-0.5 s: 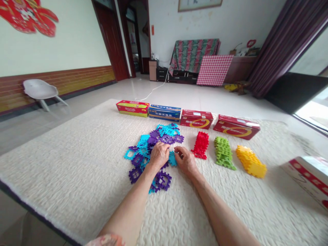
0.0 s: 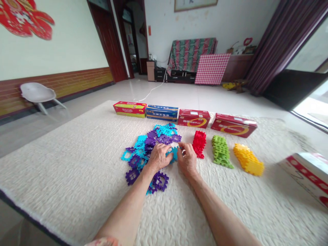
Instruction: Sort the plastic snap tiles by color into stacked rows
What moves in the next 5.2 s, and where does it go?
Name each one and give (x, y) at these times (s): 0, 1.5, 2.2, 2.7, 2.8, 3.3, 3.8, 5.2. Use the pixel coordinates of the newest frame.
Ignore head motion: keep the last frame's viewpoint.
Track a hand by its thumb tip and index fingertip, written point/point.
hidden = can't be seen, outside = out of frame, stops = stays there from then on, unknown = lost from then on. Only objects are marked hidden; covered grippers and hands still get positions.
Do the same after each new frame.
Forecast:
solid light blue snap tile: (174, 153) (172, 156) (171, 158) (174, 154) (174, 153) (175, 153) (178, 144) (183, 134)
left hand: (172, 152)/(173, 148) (167, 141)/(171, 144) (163, 147)/(169, 146) (161, 146)/(165, 144) stops
right hand: (180, 148)/(178, 145) (171, 157)/(168, 154) (169, 161)/(165, 154) (174, 159)/(170, 146) (175, 159)/(170, 147) (175, 158)/(170, 150) (177, 147)/(175, 139) (165, 127)/(166, 126)

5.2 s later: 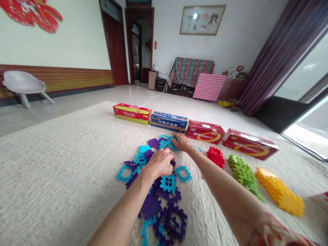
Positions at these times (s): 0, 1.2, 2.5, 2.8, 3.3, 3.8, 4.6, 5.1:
light blue tile with round hole: (183, 174) (180, 175) (178, 173) (178, 173) (178, 173) (177, 176) (175, 177) (172, 176)
left hand: (169, 164)/(173, 162) (177, 232)/(179, 200) (147, 157)/(146, 152) (147, 157)/(146, 152) (147, 159)/(146, 154) (148, 157)/(147, 152) (144, 157)/(144, 153) (138, 160)/(138, 156)
right hand: (172, 138)/(172, 137) (185, 169)/(180, 161) (180, 166)/(173, 160) (180, 167)/(173, 161) (182, 170)/(175, 165) (181, 175)/(174, 169) (178, 176)/(173, 166) (170, 179)/(165, 170)

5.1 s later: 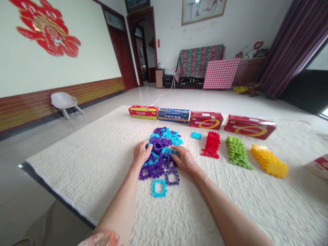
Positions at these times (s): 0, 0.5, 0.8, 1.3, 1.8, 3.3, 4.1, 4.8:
light blue tile with round hole: (175, 152) (178, 155) (180, 155) (185, 149) (184, 150) (193, 133) stops
left hand: (150, 145)/(150, 143) (151, 145)/(151, 142) (151, 145)/(151, 142) (151, 144)/(150, 142) (151, 143)/(151, 140) (176, 144)/(179, 140) (173, 145)/(180, 138) (174, 144)/(179, 135)
right hand: (173, 155)/(170, 149) (178, 159)/(174, 149) (182, 159)/(176, 154) (186, 150)/(184, 142) (184, 153)/(182, 150) (192, 137)/(188, 130) (179, 147)/(177, 144) (183, 146)/(182, 143)

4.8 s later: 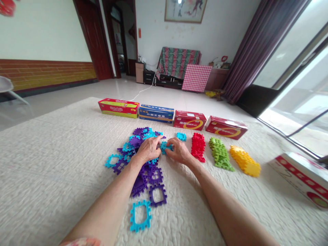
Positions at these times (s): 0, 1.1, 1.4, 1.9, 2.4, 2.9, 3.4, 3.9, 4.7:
light blue snap tile: (166, 146) (180, 135) (180, 135) (180, 135) (180, 135) hidden hidden hidden hidden
light blue open frame tile: hidden (166, 149) (166, 150) (170, 150) (167, 150) (181, 134) stops
light blue window tile: (150, 159) (150, 159) (150, 159) (150, 159) (150, 159) (150, 159) (150, 159) (150, 159) (153, 152)
left hand: (158, 147)/(164, 137) (160, 148)/(165, 139) (158, 148)/(165, 139) (159, 148)/(165, 140) (159, 148)/(165, 140) (159, 148)/(166, 140) (159, 149)/(165, 142) (159, 139)/(162, 137) (149, 154)/(147, 156)
right hand: (168, 149)/(167, 147) (174, 153)/(168, 144) (169, 155)/(164, 151) (173, 152)/(171, 140) (170, 156)/(164, 151) (182, 137)/(179, 131) (177, 154)/(169, 148) (178, 162)/(174, 164) (188, 177)/(182, 178)

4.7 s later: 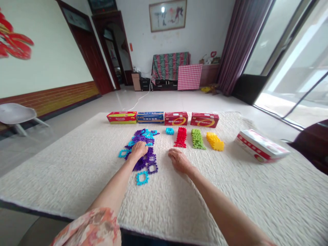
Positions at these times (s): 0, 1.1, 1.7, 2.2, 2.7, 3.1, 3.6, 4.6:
light blue window tile: (149, 144) (164, 144) (170, 129) (170, 129) (170, 129) (170, 129) (170, 129) hidden
light blue cutout tile: hidden hidden hidden (155, 133) (155, 132) (153, 131) (165, 138) (170, 128)
left hand: (146, 146)/(145, 148) (163, 147)/(164, 143) (168, 131)/(172, 126) (156, 126)/(159, 123) (153, 134)/(154, 134) (151, 133)/(152, 133) (162, 142)/(163, 141) (168, 131)/(171, 128)
right hand: (172, 156)/(168, 157) (186, 150)/(183, 151) (184, 147)/(181, 148) stops

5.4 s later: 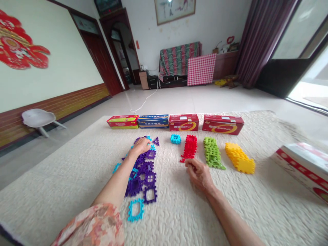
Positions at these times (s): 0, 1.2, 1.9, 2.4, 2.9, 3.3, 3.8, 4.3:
light blue window tile: (148, 139) (147, 145) (163, 152) (164, 152) (176, 139) stops
light blue open frame tile: (152, 148) (152, 148) (162, 156) hidden hidden hidden hidden (161, 152)
left hand: (150, 146)/(151, 147) (148, 142)/(150, 139) (160, 149)/(164, 146) (163, 157)/(164, 151) (171, 147)/(176, 138) (173, 147)/(178, 137) (172, 147)/(177, 137) (151, 148)/(156, 145)

